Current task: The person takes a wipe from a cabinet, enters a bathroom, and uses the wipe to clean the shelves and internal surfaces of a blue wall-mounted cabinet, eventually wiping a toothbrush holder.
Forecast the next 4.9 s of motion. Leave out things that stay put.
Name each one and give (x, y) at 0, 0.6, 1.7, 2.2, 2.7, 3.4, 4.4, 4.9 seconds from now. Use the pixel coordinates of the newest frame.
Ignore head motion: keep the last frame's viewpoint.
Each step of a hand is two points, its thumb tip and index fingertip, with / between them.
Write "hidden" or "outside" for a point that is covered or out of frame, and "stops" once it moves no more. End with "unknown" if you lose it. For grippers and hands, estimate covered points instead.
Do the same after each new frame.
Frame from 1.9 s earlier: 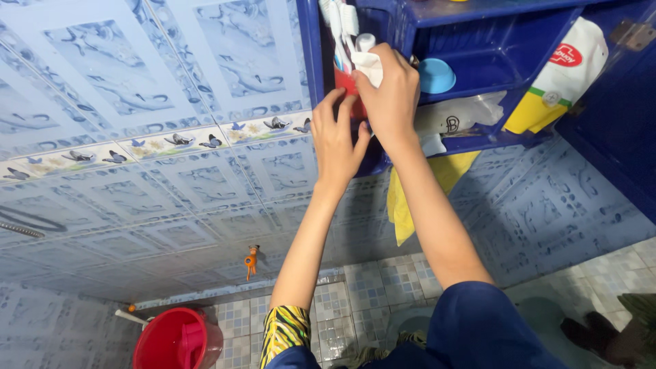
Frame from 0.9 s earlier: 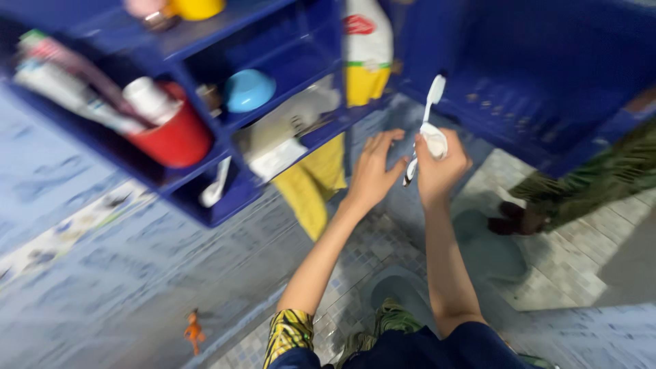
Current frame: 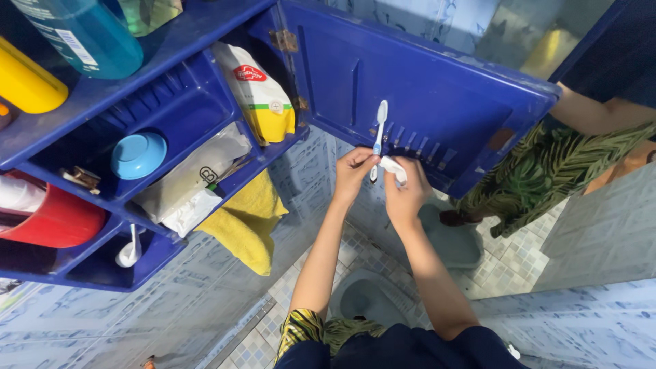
white and blue toothbrush: (377, 142) (383, 144) (385, 140) (383, 139) (395, 113) (391, 128) (397, 130) (403, 113)
crumpled white wipe: (394, 169) (401, 165) (413, 166) (411, 165) (415, 164) (425, 158) (433, 161) (430, 161)
left hand: (378, 159)/(379, 155) (380, 157)/(380, 152) (385, 153)/(385, 152) (382, 153)/(383, 150) (395, 129)/(395, 127) (390, 143)/(390, 140) (397, 144)/(398, 141) (402, 129)/(397, 123)
right hand: (391, 165)/(396, 158) (396, 160)/(401, 154) (408, 162)/(413, 157) (405, 161)/(411, 155) (409, 161)/(414, 155) (419, 156)/(424, 150) (427, 157)/(432, 152) (424, 157)/(430, 153)

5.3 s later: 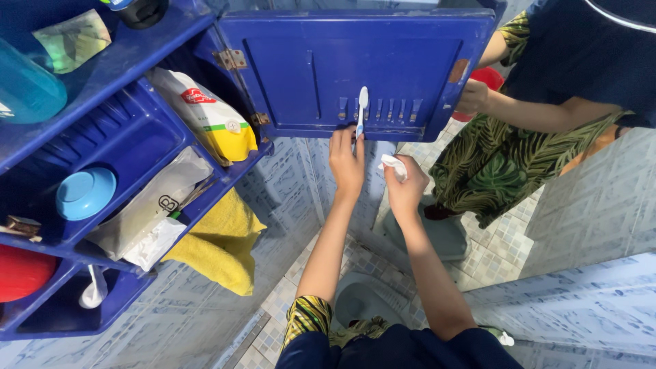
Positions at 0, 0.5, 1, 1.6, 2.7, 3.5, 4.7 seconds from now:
white and blue toothbrush: (360, 123) (359, 127) (361, 128) (360, 128) (362, 101) (361, 103) (357, 126)
crumpled white wipe: (394, 165) (409, 155) (409, 159) (411, 159) (417, 153) (412, 152) (409, 154)
left hand: (361, 136)/(357, 128) (360, 139)/(355, 128) (363, 135)/(357, 126) (362, 138)/(357, 127) (363, 111)/(358, 105) (365, 118)/(360, 106) (361, 137)/(358, 125)
right hand: (387, 163)/(392, 158) (402, 151)/(406, 146) (402, 155)/(404, 153) (403, 157)/(408, 153) (409, 149)/(412, 144) (404, 148)/(407, 144) (402, 152)/(406, 147)

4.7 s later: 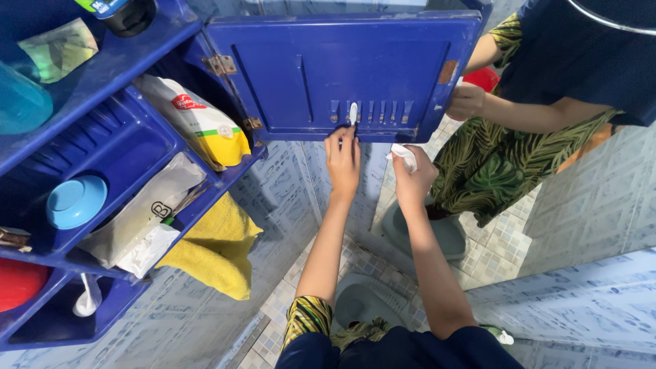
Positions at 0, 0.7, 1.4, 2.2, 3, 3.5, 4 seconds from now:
white and blue toothbrush: (352, 128) (149, 212) outside outside stops
crumpled white wipe: (404, 156) (239, 203) (11, 285) (94, 258) (464, 99) (458, 145) (227, 241)
blue mirrored cabinet door: (341, 78) (341, 78) (341, 78) (341, 78) (351, 74) (343, 110) (207, 179)
left hand: (355, 140)/(352, 127) (158, 216)/(127, 214) outside (29, 294)/outside (368, 169)/(359, 134) (399, 189)/(383, 152) (163, 343)/(127, 307)
right hand: (397, 154)/(401, 148) (229, 206)/(229, 198) outside (76, 261)/(76, 252) (469, 108)/(470, 102) (440, 135)/(434, 132) (222, 236)/(219, 234)

